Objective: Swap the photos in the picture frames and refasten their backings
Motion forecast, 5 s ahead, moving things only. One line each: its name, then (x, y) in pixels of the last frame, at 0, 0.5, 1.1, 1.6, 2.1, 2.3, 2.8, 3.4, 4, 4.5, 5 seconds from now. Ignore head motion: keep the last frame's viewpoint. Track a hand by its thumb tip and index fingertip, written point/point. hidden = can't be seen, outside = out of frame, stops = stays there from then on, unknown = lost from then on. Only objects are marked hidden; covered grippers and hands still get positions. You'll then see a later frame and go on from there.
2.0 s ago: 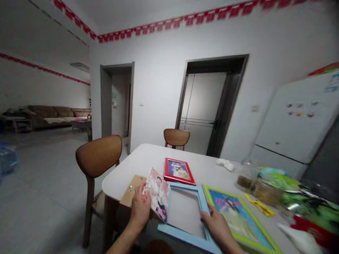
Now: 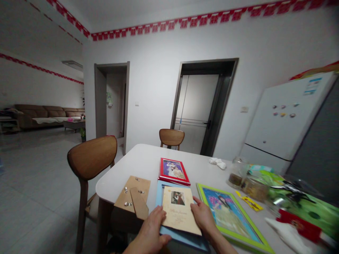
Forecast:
light blue picture frame: (180, 212) (180, 212) (180, 212) (180, 212) (180, 212) (180, 212) (180, 212) (180, 212) (178, 211) (175, 209) (172, 208)
brown backing board with stand: (134, 195) (134, 195) (134, 195) (130, 193) (160, 205) (177, 213) (179, 211) (179, 209) (178, 211) (175, 210) (170, 206)
left hand: (166, 241)/(165, 213) (167, 240)/(168, 224) (169, 245)/(171, 227) (119, 210)/(124, 196) (160, 222)/(163, 215) (172, 231)/(172, 225) (172, 244)/(173, 226) (171, 240)/(170, 225) (170, 241)/(170, 224) (170, 242)/(169, 220) (169, 243)/(169, 225)
right hand: (192, 203)/(188, 195) (191, 200)/(187, 194) (187, 206)/(185, 199) (135, 211)/(138, 202) (181, 219)/(176, 210) (192, 228)/(186, 220) (184, 230)/(178, 221) (179, 227)/(173, 220) (186, 203)/(185, 208) (178, 202)/(174, 202) (163, 203)/(162, 205)

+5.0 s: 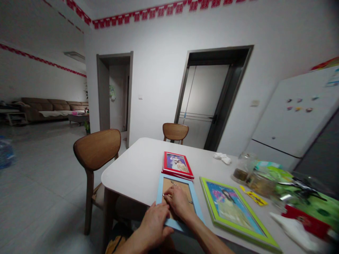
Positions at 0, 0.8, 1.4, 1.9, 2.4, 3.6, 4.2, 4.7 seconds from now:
light blue picture frame: (177, 199) (176, 205) (179, 205) (178, 207) (178, 208) (229, 198) (233, 204) (233, 204)
pink photo with cream back: hidden hidden hidden hidden hidden (228, 197) (233, 203) (233, 203)
brown backing board with stand: (177, 198) (175, 204) (178, 204) (177, 206) (177, 207) hidden hidden hidden
large red picture frame: (177, 164) (177, 164) (177, 164) (177, 164) (177, 164) (177, 164) (177, 164) (177, 171)
purple wedding photo with cream back: (177, 163) (177, 163) (177, 163) (177, 163) (177, 163) (177, 163) (177, 163) (177, 170)
left hand: (172, 231)/(173, 215) (172, 242)/(173, 219) (182, 240)/(184, 220) (181, 245)/(183, 227) (181, 230)/(186, 229) (217, 213)/(216, 201) (185, 192)/(179, 183) (169, 177)/(169, 179)
right hand: (167, 194)/(165, 196) (174, 184)/(174, 186) (186, 184)/(184, 185) (176, 186)/(176, 188) (179, 185)/(179, 186) (252, 201)/(246, 196) (198, 181)/(196, 175) (175, 184)/(173, 180)

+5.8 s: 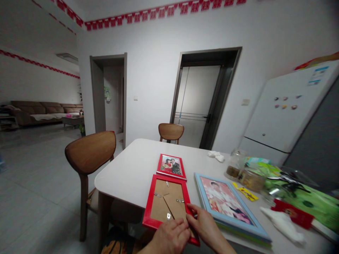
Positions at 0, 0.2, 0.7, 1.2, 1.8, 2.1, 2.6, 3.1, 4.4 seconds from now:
large red picture frame: (169, 205) (169, 204) (172, 205) (172, 204) (171, 204) (171, 207) (171, 207) (172, 206) (177, 201)
brown backing board with stand: (169, 202) (169, 202) (170, 205) (168, 202) (169, 203) (167, 206) (168, 205) (169, 204) (129, 190)
left hand: (188, 240)/(194, 234) (177, 228)/(183, 219) (156, 211)/(158, 194) (151, 209)/(156, 194) (150, 210)/(155, 193) (152, 210)/(156, 192) (152, 210)/(156, 192) (154, 208)/(154, 192) (169, 214)/(168, 192)
right hand: (188, 213)/(184, 204) (188, 211)/(185, 210) (182, 197)/(180, 200) (168, 222)/(164, 223) (156, 192)/(156, 193) (167, 186)/(167, 187) (171, 192)/(170, 186) (175, 207)/(172, 196) (186, 193)/(191, 181)

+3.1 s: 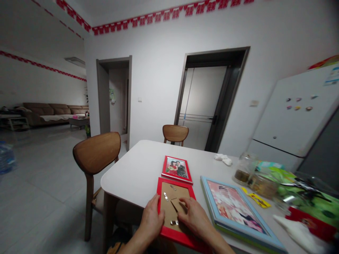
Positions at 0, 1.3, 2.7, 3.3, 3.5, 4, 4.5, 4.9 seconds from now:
large red picture frame: (179, 210) (185, 205) (182, 210) stops
purple wedding photo with cream back: hidden (181, 197) (155, 197) (165, 186) (180, 196) (182, 203) stops
brown backing board with stand: (177, 207) (138, 192) stops
left hand: (161, 211)/(160, 195) (177, 218)/(175, 195) (152, 221)/(161, 204) (155, 185)/(158, 183) (166, 195)/(165, 189) (170, 228)/(169, 207) (170, 230)/(168, 206) (170, 231)/(167, 204)
right hand: (182, 211)/(179, 199) (194, 197)/(198, 184) (192, 210)/(190, 201) (181, 196)/(176, 193) (193, 195)/(187, 187) (191, 196)/(184, 187) (191, 196)/(184, 188) (190, 196)/(184, 192)

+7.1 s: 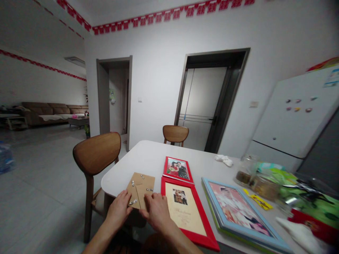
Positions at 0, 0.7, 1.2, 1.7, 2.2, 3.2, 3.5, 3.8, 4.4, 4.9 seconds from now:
large red picture frame: (185, 210) (185, 210) (185, 210) (184, 207) (185, 209) (181, 209) (182, 211) (180, 211) (180, 212) (215, 194)
purple wedding photo with cream back: (184, 209) hidden hidden hidden hidden hidden hidden hidden hidden (213, 192)
brown backing board with stand: (140, 190) (185, 208) (185, 207) (184, 205) (185, 209) (181, 206) (180, 210) (178, 210) (182, 212) hidden
left hand: (128, 207)/(131, 194) (179, 229)/(178, 209) (179, 236)/(177, 219) (175, 238)/(172, 213) (177, 239)/(171, 212) (176, 240)/(173, 212) (174, 243)/(171, 213) (174, 246)/(170, 214) (180, 245)/(185, 225) (205, 194)/(190, 178)
right hand: (144, 209)/(146, 198) (201, 226)/(196, 213) (195, 227)/(190, 217) (184, 242)/(177, 227) (191, 204)/(190, 206) (172, 203)/(166, 201) (175, 192)/(173, 189) (176, 186)/(177, 187) (197, 189)/(193, 188) (226, 201)/(218, 196)

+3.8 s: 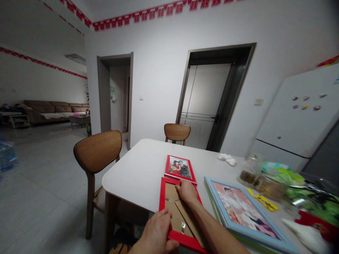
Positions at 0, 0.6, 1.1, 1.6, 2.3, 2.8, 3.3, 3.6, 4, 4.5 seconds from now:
large red picture frame: (183, 212) (181, 212) (217, 194) (244, 204) stops
purple wedding photo with cream back: hidden hidden (217, 192) (244, 203) (244, 206) stops
small red frame with couple photo: (180, 169) (180, 169) (180, 169) (180, 169) (180, 169) (182, 169) (185, 202) (181, 187) (168, 184) (177, 200)
left hand: (176, 247)/(172, 214) (182, 246)/(187, 225) (209, 195)/(193, 178) (234, 217)/(225, 198) (176, 202)/(174, 187) (178, 208)/(177, 189) (189, 236)/(189, 217) (178, 209)/(181, 198) (157, 190)/(152, 175) (160, 224)/(157, 204)
right hand: (177, 185)/(178, 186) (199, 189)/(195, 188) (231, 202)/(222, 196) (263, 207)/(259, 202) (182, 188)/(177, 180) (184, 186)/(180, 177) (200, 221)/(190, 214) (197, 197)/(196, 184) (169, 202)/(169, 189) (180, 218)/(177, 207)

